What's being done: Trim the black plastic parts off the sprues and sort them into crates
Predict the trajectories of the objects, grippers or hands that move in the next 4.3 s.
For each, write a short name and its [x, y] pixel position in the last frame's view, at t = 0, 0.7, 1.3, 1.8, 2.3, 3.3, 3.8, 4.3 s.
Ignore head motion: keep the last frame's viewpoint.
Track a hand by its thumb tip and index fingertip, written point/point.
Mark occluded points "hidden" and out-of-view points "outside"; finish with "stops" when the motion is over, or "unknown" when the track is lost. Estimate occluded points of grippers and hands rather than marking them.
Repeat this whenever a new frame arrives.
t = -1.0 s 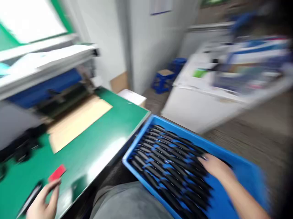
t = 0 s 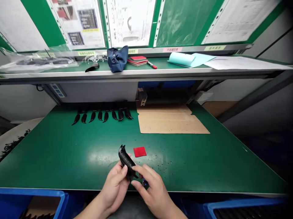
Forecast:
blue utility knife: [145, 183] [132, 151] [135, 151] hidden hidden [135, 143] [132, 148] hidden
pair of short black plastic parts: [127, 161] [98, 162] [97, 158] [98, 154] [100, 151] [98, 146] stops
left hand: [126, 162]/[131, 153] [97, 170]/[98, 155] [97, 165]/[100, 152] [97, 160]/[98, 148] [99, 157]/[100, 146] [98, 149]/[98, 140] stops
right hand: [135, 182]/[132, 170] [109, 172]/[115, 158] [108, 165]/[119, 165] [108, 158]/[111, 156] [110, 155]/[116, 162] [108, 159]/[116, 150] [109, 155]/[116, 159] [110, 153]/[116, 160]

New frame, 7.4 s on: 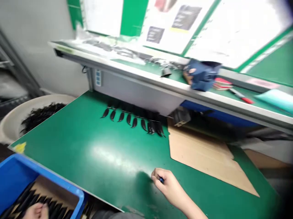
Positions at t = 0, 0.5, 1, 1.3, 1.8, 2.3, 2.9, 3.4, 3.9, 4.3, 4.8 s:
blue utility knife: [161, 179] [190, 190] [217, 201] [206, 191] stops
red sanding pad: [172, 182] [172, 182] [172, 182] [175, 183] [222, 204] [240, 205] outside [210, 198] [215, 208] [212, 211] [223, 214]
black plastic sprue with parts: [111, 109] [112, 111] [110, 115] [143, 172] [169, 210] [166, 201] [156, 197] [163, 192] [166, 196] [163, 198] [161, 196]
right hand: [154, 174]/[159, 184] [174, 196]/[167, 181] [194, 189]/[190, 174] [189, 193]/[185, 187] outside/[252, 208] outside/[279, 212] outside outside/[228, 211] outside/[228, 216] [231, 212]/[218, 204] outside/[231, 214]

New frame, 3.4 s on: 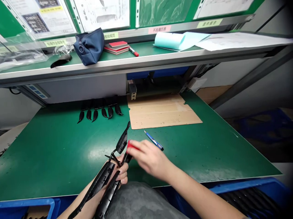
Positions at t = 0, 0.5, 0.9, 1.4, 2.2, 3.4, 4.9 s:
red sanding pad: [134, 146] [134, 151] [133, 155] [136, 152] [122, 164] stops
black plastic sprue with parts: [114, 160] [118, 160] [114, 162] [114, 160] [125, 172] [109, 147] [104, 156]
left hand: [124, 152]/[127, 162] [122, 150]/[125, 157] [120, 152]/[125, 157] [123, 154]/[126, 156] [127, 151]/[127, 138] [105, 145]/[110, 152] [109, 150]/[115, 153]
right hand: [139, 156]/[128, 150] [131, 155]/[130, 153] [129, 149]/[126, 148] [132, 151]/[125, 151] [131, 155]/[128, 151] [121, 148]/[118, 140] [121, 169]/[116, 163]

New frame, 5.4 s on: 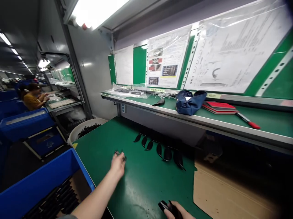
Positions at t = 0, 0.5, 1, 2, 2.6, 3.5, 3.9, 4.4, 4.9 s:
pair of long black plastic parts: hidden [165, 216] outside outside outside outside outside outside outside
left hand: [126, 156]/[127, 157] [170, 213]/outside outside outside outside outside outside outside outside

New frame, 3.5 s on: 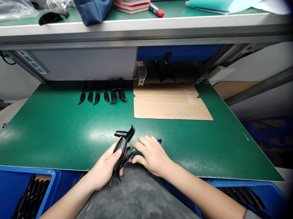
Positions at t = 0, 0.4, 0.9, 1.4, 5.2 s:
blue utility knife: [157, 142] [160, 137] [155, 134] [158, 131] hidden
pair of long black plastic parts: [121, 157] [122, 156] [124, 154] [123, 151] hidden
pair of short black plastic parts: [125, 133] [125, 133] [125, 133] [125, 133] [135, 134]
left hand: [122, 148]/[127, 144] [125, 148]/[130, 150] [126, 146]/[132, 147] [125, 145]/[131, 142] [136, 139]/[134, 132]
right hand: [130, 162]/[135, 149] [128, 160]/[137, 148] [128, 153]/[135, 150] [128, 154]/[135, 144] unknown

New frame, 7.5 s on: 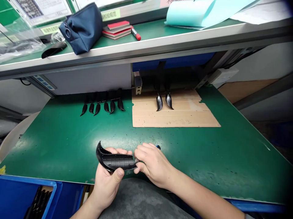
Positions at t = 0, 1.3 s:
blue utility knife: [157, 148] [140, 172]
left hand: [120, 168]/[116, 153] [112, 155]/[110, 149]
right hand: [134, 171]/[138, 163] [128, 165]/[127, 165]

